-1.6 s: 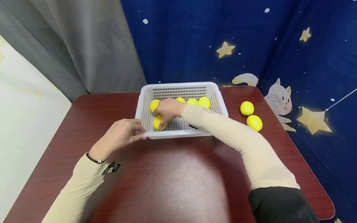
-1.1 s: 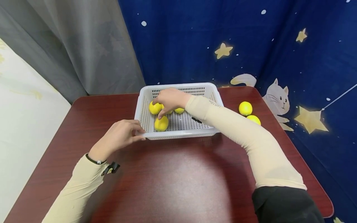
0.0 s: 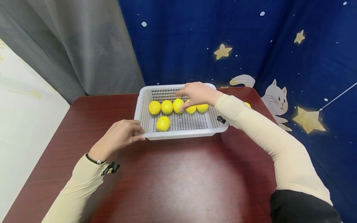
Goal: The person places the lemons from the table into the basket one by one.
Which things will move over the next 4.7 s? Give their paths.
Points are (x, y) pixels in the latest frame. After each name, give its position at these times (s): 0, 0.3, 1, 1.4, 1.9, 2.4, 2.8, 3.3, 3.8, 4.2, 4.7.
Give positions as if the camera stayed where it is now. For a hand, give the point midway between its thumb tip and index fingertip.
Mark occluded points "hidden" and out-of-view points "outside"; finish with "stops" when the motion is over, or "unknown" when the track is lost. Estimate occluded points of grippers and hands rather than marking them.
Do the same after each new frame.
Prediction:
right hand: (174, 104) (181, 105) (198, 102) (210, 101) (219, 100) (228, 99) (234, 101) (236, 105) (239, 108) stops

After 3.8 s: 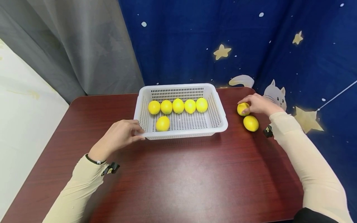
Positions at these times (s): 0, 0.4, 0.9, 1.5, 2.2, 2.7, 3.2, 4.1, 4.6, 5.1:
yellow lemon: (243, 109) (243, 109) (241, 108) (240, 108) (240, 109) (239, 108) (241, 101) (231, 92) (219, 90) (207, 91)
right hand: (238, 108) (238, 108) (236, 108) (235, 107) (237, 108) (236, 107) (238, 101) (225, 92) (216, 91) (203, 92)

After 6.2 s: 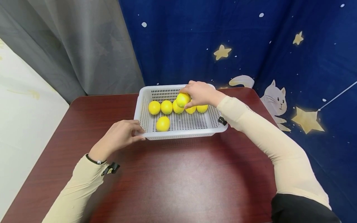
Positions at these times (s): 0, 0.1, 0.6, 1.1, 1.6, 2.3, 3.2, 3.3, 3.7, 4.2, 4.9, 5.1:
yellow lemon: (184, 100) (182, 101) (178, 109) (176, 113) (175, 116) (174, 119) (174, 120) (174, 120) (178, 122) stops
right hand: (179, 102) (177, 103) (173, 110) (172, 115) (172, 118) (170, 121) (170, 122) (170, 122) (170, 117) (170, 107) (184, 106) (188, 107)

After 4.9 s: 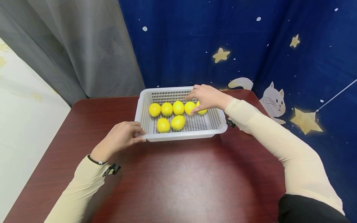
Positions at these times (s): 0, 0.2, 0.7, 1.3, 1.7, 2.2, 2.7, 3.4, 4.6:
right hand: (184, 108) (188, 108) (199, 109) (213, 106) (222, 106) (232, 106) (238, 110) (243, 116) (246, 122)

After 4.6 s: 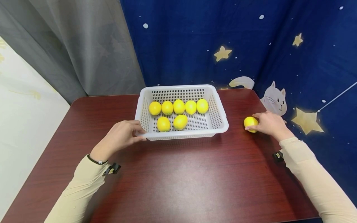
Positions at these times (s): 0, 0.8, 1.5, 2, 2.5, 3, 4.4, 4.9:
yellow lemon: (251, 125) (252, 124) (252, 114) (250, 103) (239, 100) (227, 99) (198, 108) (194, 110)
right hand: (247, 122) (247, 123) (247, 112) (245, 103) (235, 100) (223, 99) (193, 109) (189, 111)

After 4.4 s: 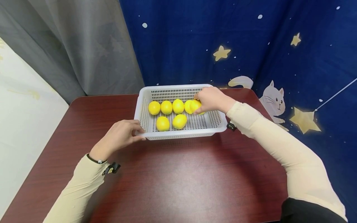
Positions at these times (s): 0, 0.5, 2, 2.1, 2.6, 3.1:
yellow lemon: (197, 107) (193, 109) (186, 115) (186, 115) (185, 115) hidden
right hand: (192, 109) (188, 111) (181, 115) stops

